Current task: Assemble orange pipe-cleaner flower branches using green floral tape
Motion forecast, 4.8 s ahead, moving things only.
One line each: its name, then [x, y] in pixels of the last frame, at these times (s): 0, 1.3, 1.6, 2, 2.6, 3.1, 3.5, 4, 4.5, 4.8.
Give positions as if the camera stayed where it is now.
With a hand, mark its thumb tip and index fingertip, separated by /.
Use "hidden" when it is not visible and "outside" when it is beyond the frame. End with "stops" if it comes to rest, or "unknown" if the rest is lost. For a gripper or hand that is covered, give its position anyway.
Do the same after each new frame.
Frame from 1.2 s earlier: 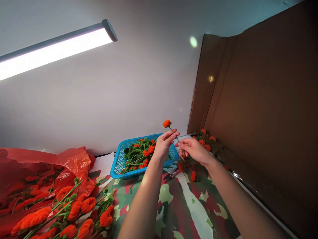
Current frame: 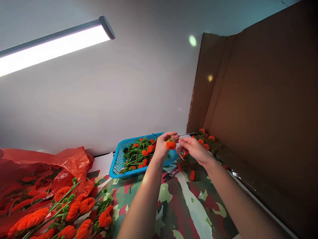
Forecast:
orange pipe-cleaner flower with green stem: [174, 141] [169, 131] [171, 136] [173, 140] [169, 136] [165, 135] [170, 139] [187, 129] [187, 130] [184, 131]
left hand: [179, 136]/[177, 135] [175, 131]/[177, 135] [174, 129]/[173, 137] [173, 129]/[172, 137] [164, 127]/[169, 130] [168, 128]/[171, 132] [171, 130]/[173, 132] [159, 134]/[159, 129] [163, 147]/[165, 145] [154, 138]/[151, 135]
right hand: [177, 140]/[177, 147] [178, 144]/[173, 147] [176, 147]/[171, 151] [178, 147]/[174, 151] [177, 145]/[179, 152] [176, 145]/[177, 153] [171, 148]/[173, 157] [183, 135]/[182, 142] stops

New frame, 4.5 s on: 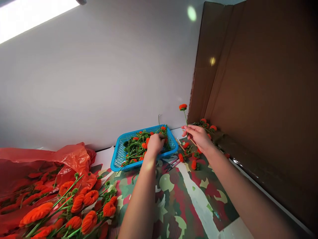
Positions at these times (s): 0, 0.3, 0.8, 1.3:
left hand: [163, 139]/[165, 137] [153, 131]/[149, 128] [157, 147]/[159, 146] [159, 147]/[159, 142]

